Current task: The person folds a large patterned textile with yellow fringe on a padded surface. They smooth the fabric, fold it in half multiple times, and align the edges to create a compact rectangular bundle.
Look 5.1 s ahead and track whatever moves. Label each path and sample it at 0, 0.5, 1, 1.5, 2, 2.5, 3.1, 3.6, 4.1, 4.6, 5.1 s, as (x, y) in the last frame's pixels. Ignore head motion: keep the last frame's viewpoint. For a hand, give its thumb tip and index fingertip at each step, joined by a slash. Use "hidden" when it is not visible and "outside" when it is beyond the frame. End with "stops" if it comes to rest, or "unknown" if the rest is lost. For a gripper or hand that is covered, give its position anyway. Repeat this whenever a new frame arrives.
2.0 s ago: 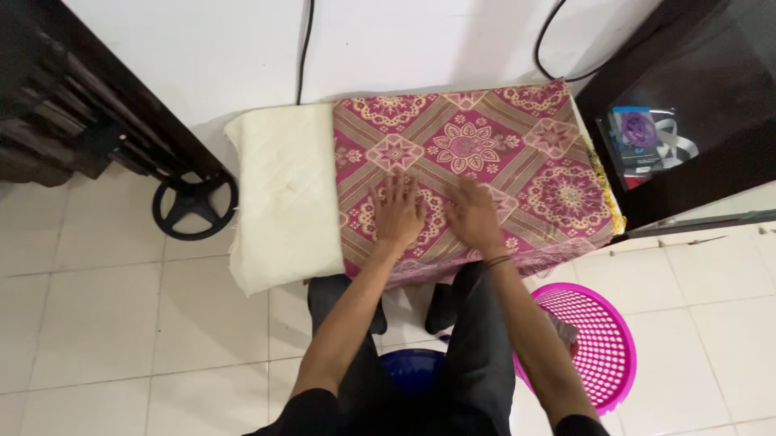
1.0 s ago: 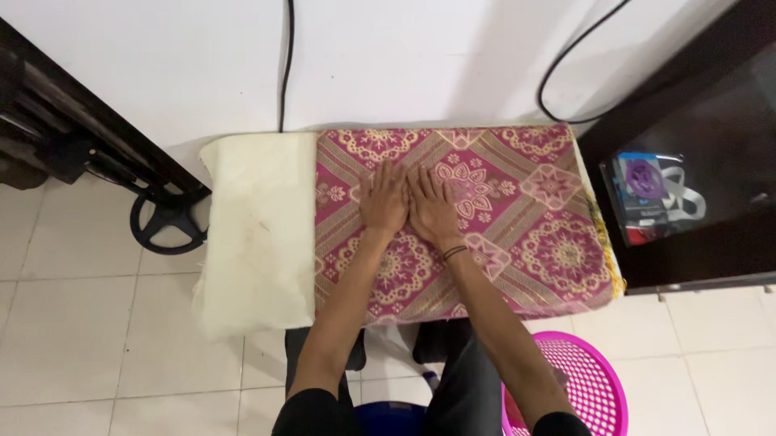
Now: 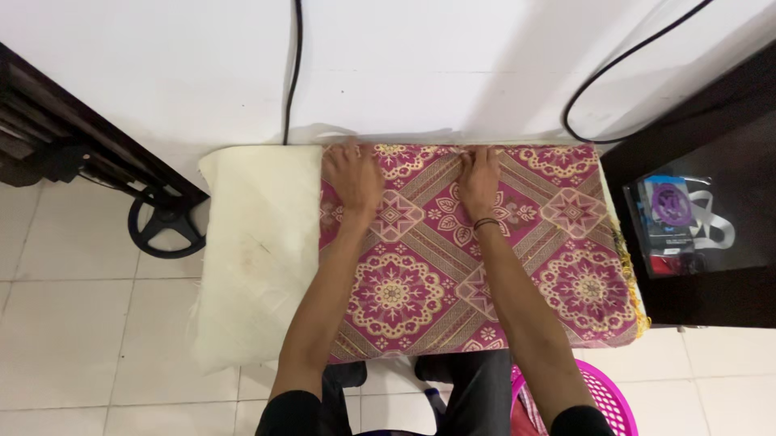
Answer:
left hand: (374, 160)/(365, 145) (455, 179)/(455, 159) (472, 156)/(464, 149) (470, 159)/(474, 143) (417, 207)/(403, 177) (369, 191)/(352, 166) (367, 156)/(355, 148) (356, 152)/(332, 148) (407, 253)/(394, 227) (390, 278)/(368, 247) (485, 303)/(475, 265)
right hand: (464, 152)/(468, 153) (559, 195)/(572, 185) (603, 195)/(609, 200) (590, 189)/(600, 196) (417, 237)/(417, 212) (508, 222)/(529, 196) (387, 190)/(395, 159) (503, 177)/(528, 153) (409, 261)/(411, 232) (532, 294)/(557, 264) (546, 311)/(571, 286)

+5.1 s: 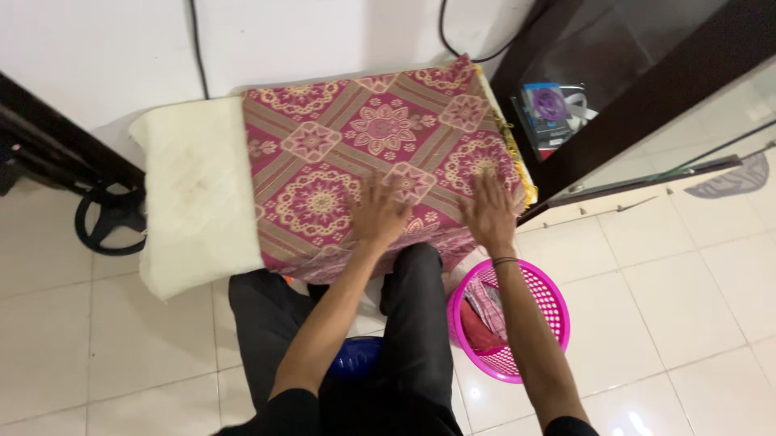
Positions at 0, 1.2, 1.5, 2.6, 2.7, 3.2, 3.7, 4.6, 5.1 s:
magenta patterned textile with yellow fringe: (386, 172) (377, 170) (383, 177) (398, 178) (398, 175) (401, 181) (400, 178) (389, 175) (389, 175)
left hand: (409, 199)/(396, 172) (459, 200)/(455, 173) (392, 211)/(387, 189) (301, 265)/(278, 261) (296, 260)/(279, 260) (297, 266)/(293, 261) (294, 263)/(292, 261) (317, 225)/(293, 200) (364, 213)/(342, 185)
right hand: (462, 200)/(477, 175) (518, 194)/(528, 195) (430, 201)/(435, 185) (309, 264)/(307, 231) (303, 263)/(301, 233) (331, 240)/(336, 210) (362, 221)/(372, 197) (413, 210)/(420, 188) (432, 211)/(443, 185)

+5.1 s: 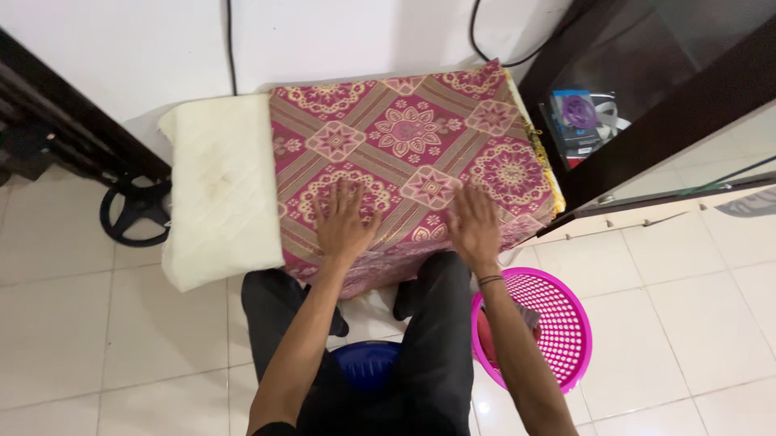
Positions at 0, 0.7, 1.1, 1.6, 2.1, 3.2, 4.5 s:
magenta patterned textile with yellow fringe: (410, 178) (410, 178) (410, 178) (410, 178) (410, 178) (410, 178) (425, 195)
left hand: (379, 211)/(358, 182) (465, 201)/(458, 174) (481, 172)/(486, 152) (484, 138)/(485, 115) (492, 93)/(488, 72) (355, 224)/(344, 200) (350, 288)/(309, 270)
right hand: (448, 213)/(461, 187) (508, 199)/(521, 179) (483, 185)/(492, 161) (486, 173)/(509, 154) (478, 170)/(499, 148) (430, 203)/(433, 190) (361, 269)/(356, 251)

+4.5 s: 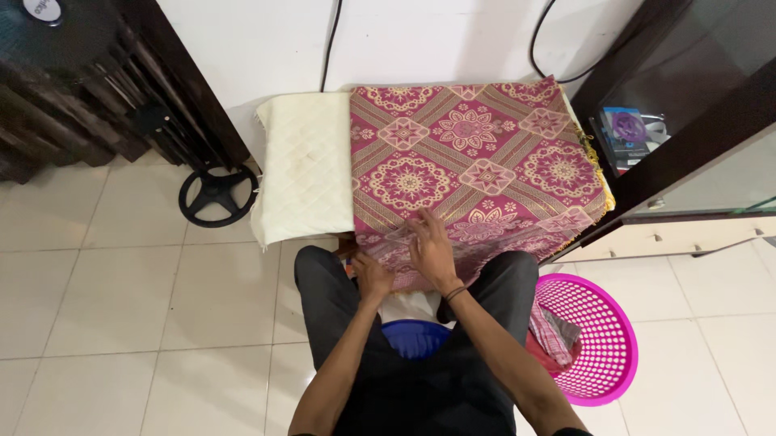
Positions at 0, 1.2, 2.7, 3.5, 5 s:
magenta patterned textile with yellow fringe: (475, 179) (471, 180) (493, 192) (483, 159) (472, 175)
left hand: (395, 268)/(359, 248) (453, 316)/(433, 274) (476, 200)/(488, 202) (353, 160)/(379, 160) (353, 176)/(355, 176)
right hand: (414, 238)/(411, 221) (448, 252)/(455, 247) (547, 224)/(554, 209) (469, 139)/(472, 113) (597, 128)/(602, 131)

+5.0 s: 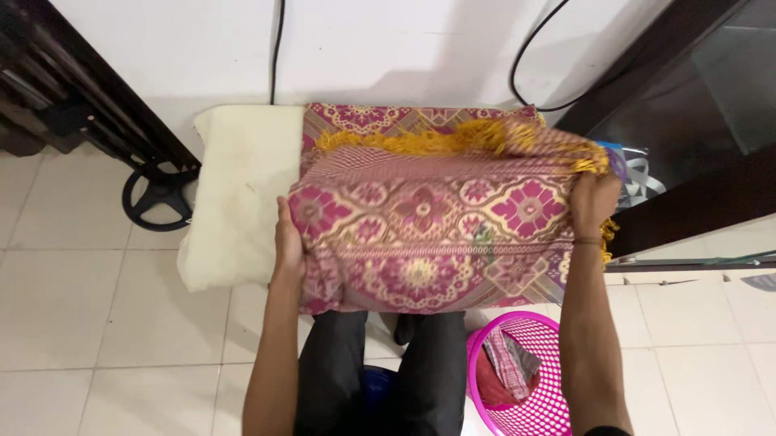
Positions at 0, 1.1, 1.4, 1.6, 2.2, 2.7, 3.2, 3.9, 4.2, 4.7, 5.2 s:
left hand: (311, 208)/(315, 203) (322, 312)/(330, 279) (338, 323)/(327, 284) (334, 325)/(326, 287) (323, 300)/(332, 292) (337, 284)/(333, 259) (341, 272)/(345, 254) (349, 258)/(349, 245) (340, 259)/(338, 246) (343, 262)/(325, 244) (341, 259)/(321, 245)
right hand: (587, 171)/(592, 173) (581, 212)/(595, 219) (420, 264)/(424, 245) (371, 302)/(379, 278) (379, 332)/(383, 316) (390, 274)/(401, 258) (411, 256)/(424, 237) (451, 275)/(457, 257) (386, 292)/(397, 276) (443, 254)/(480, 228) (458, 251)/(470, 240)

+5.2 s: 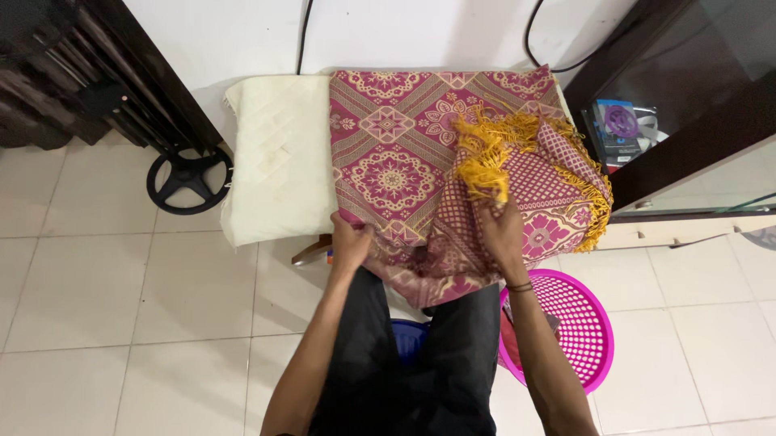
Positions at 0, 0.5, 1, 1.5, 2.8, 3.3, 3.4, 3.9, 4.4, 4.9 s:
magenta patterned textile with yellow fringe: (466, 182) (472, 185) (460, 194) (445, 190) (449, 188) (452, 203) (454, 200) (462, 185) (443, 180) (433, 183)
left hand: (371, 220)/(350, 210) (371, 212)/(375, 211) (364, 201)/(357, 191) (356, 190)/(353, 181) (368, 185)/(366, 177) (364, 183)/(354, 174) (359, 181)/(353, 173) (322, 162)/(323, 144) (339, 132)/(333, 121) (332, 123)/(319, 124)
right hand: (484, 205)/(494, 194) (434, 207)/(435, 188) (523, 174)/(546, 145) (548, 163)/(566, 148) (528, 177)/(533, 149) (544, 174)/(540, 146) (552, 166)/(549, 139) (608, 133)/(600, 107) (538, 122)/(536, 113) (526, 110)/(532, 115)

